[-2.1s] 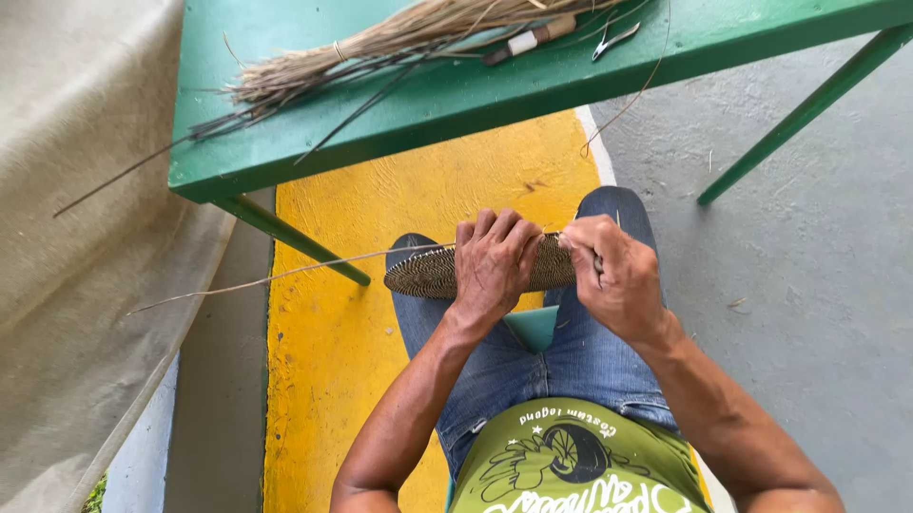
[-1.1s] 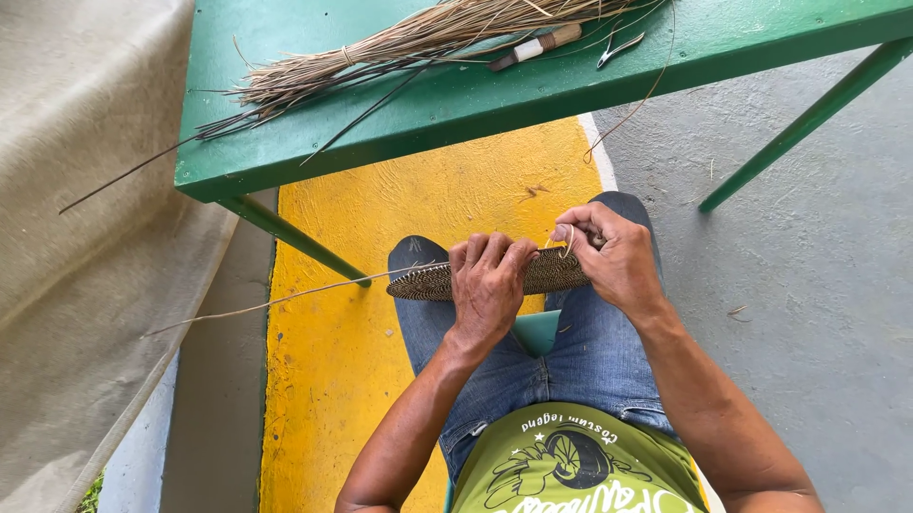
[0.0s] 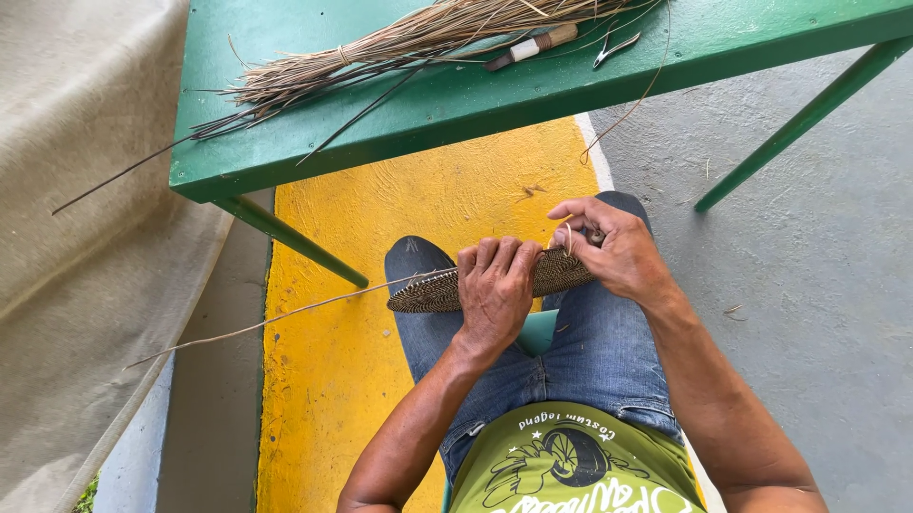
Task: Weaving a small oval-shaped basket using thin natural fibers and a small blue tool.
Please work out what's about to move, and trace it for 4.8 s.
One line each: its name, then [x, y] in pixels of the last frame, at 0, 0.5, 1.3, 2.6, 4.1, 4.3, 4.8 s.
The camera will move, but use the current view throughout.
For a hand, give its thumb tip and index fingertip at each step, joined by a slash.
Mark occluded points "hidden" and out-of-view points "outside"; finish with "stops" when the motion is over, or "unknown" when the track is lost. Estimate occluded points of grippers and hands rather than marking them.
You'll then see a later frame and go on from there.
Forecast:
right hand: [559, 237]/[554, 215] [556, 242]/[549, 206] [552, 242]/[557, 235] [562, 234]/[558, 210] [552, 245]/[555, 246] stops

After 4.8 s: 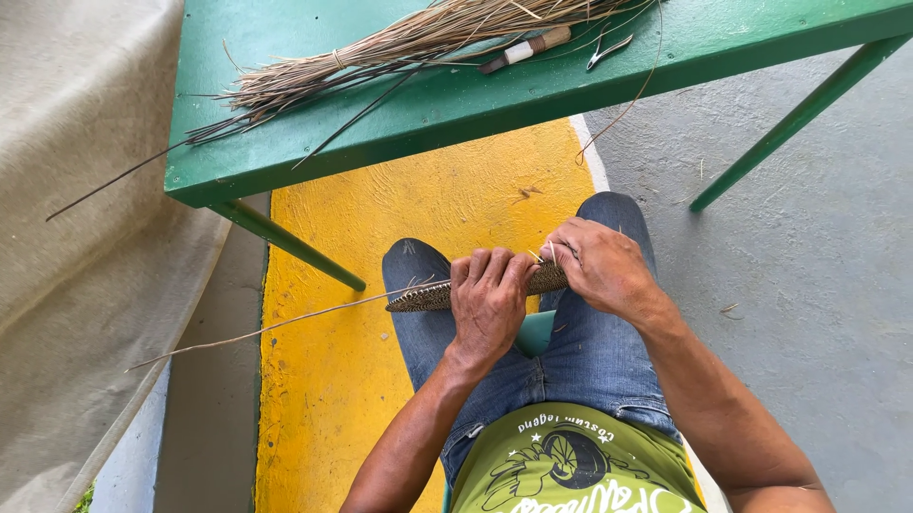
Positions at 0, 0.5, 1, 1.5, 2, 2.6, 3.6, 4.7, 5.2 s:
blue-handled awl: [577, 251] [576, 251] [581, 250] hidden hidden [585, 269] [584, 251] [583, 254] [585, 262]
left hand: [538, 268]/[528, 263] [538, 267]/[528, 263] [541, 264]/[529, 259] [531, 250]/[526, 243] [531, 242]/[522, 238] [539, 251]/[527, 250] [528, 264]/[528, 251] [527, 268]/[529, 248] [526, 275]/[530, 256]
right hand: [550, 249]/[553, 249] [552, 248]/[555, 250] [547, 252]/[554, 252] [545, 253]/[549, 241] [544, 286]/[554, 273] [553, 250]/[561, 245] [552, 238]/[547, 229] [546, 247]/[542, 238] [547, 250]/[541, 254]

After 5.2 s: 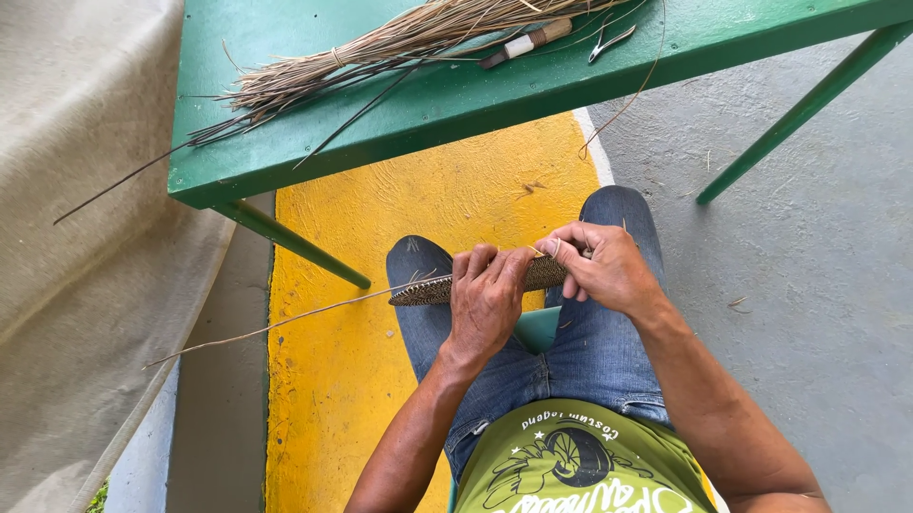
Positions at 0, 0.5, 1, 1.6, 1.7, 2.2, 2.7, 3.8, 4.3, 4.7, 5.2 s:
oval woven basket: [504, 278] [503, 278] [505, 278] [506, 279] [506, 279] [521, 253] [524, 251] stops
blue-handled awl: [586, 256] [593, 278] [595, 281] [595, 284] [587, 257] [599, 395] [562, 270] [563, 293] stops
left hand: [526, 270]/[530, 251] [531, 265]/[529, 254] [531, 268]/[534, 252] [534, 269]/[533, 254] [535, 268]/[534, 255] [528, 231]/[523, 222] [533, 237]/[520, 229] [538, 241]/[526, 233] [543, 245]/[531, 237] [531, 242]/[520, 231] [531, 248]/[519, 236]
right hand: [547, 244]/[542, 248] [544, 244]/[541, 249] [549, 244]/[544, 252] [546, 247]/[543, 254] [549, 245]/[546, 247] [568, 351]/[565, 335] [563, 271]/[556, 252] [563, 266]/[549, 245] [560, 266]/[550, 249] [556, 265]/[541, 238] [560, 260]/[541, 245]

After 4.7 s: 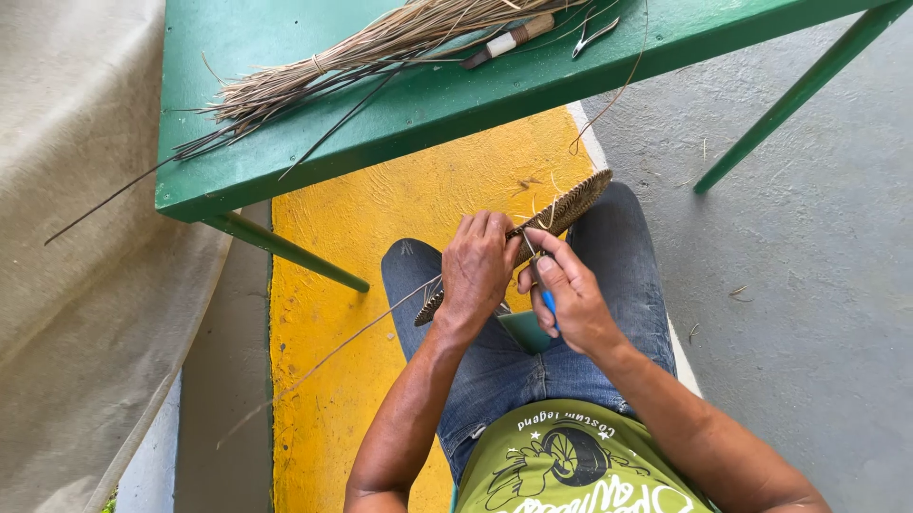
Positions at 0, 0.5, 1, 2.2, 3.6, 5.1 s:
oval woven basket: [514, 245] [517, 248] [517, 247] [511, 246] [491, 272] [494, 273]
blue-handled awl: [545, 289] [548, 289] [549, 290] [539, 306] [582, 255] [567, 231]
left hand: [518, 239]/[507, 229] [519, 245]/[506, 234] [521, 249]/[510, 236] [508, 244]/[500, 227] [508, 261]/[506, 257] [512, 251]/[512, 239]
right hand: [543, 261]/[528, 236] [547, 256]/[529, 242] [548, 259]/[528, 245] [536, 288]/[522, 265] [549, 258]/[544, 247] [534, 224]/[533, 210]

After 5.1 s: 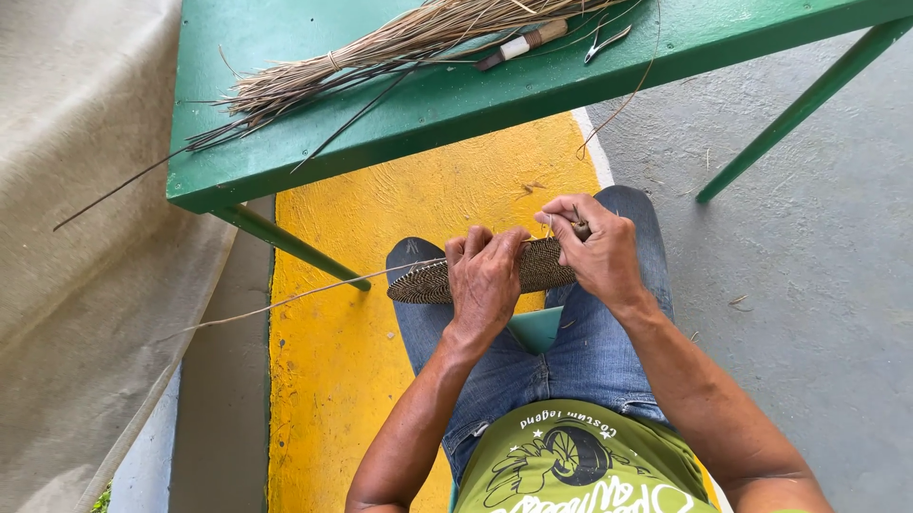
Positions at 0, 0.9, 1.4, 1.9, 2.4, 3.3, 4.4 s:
blue-handled awl: [581, 229] [578, 234] [583, 258] [588, 285] [572, 236] [571, 236] [573, 267]
left hand: [525, 248]/[525, 235] [517, 260]/[546, 224] [521, 243]/[542, 209] [525, 236]/[523, 231] [529, 246]/[524, 240] [526, 249]/[526, 236] [521, 247]/[535, 222]
right hand: [548, 221]/[547, 208] [551, 237]/[542, 243] [540, 246]/[545, 234] [547, 277]/[564, 248] [544, 221]/[550, 217] [543, 230]/[536, 215] [542, 253]/[542, 234]

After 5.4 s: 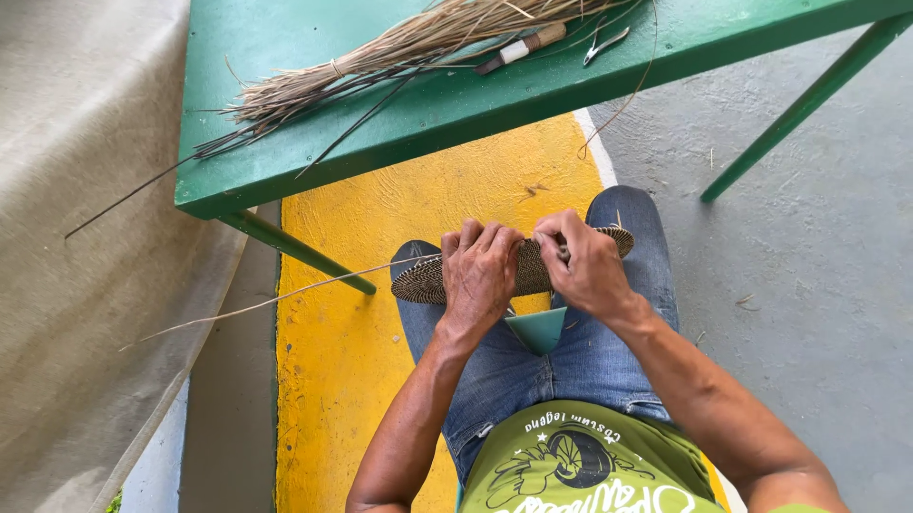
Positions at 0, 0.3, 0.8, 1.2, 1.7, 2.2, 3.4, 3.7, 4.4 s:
blue-handled awl: [564, 254] [565, 233] [572, 250] [578, 251] [577, 250] [567, 253] [571, 256] [570, 268] [561, 265]
left hand: [524, 245]/[518, 239] [533, 254]/[522, 251] [535, 253]/[521, 251] [531, 256]/[522, 248] [522, 260]/[525, 241] [517, 256]/[528, 232] [536, 255]/[523, 249] [525, 255]/[515, 237] [507, 263]/[500, 234]
right hand: [539, 238]/[547, 230] [533, 227]/[539, 222] [539, 249]/[533, 228] [544, 248]/[536, 235] [542, 249]/[536, 239] [538, 241]/[531, 233] [539, 249]/[539, 235] [537, 265]/[535, 240] [532, 261]/[531, 242]

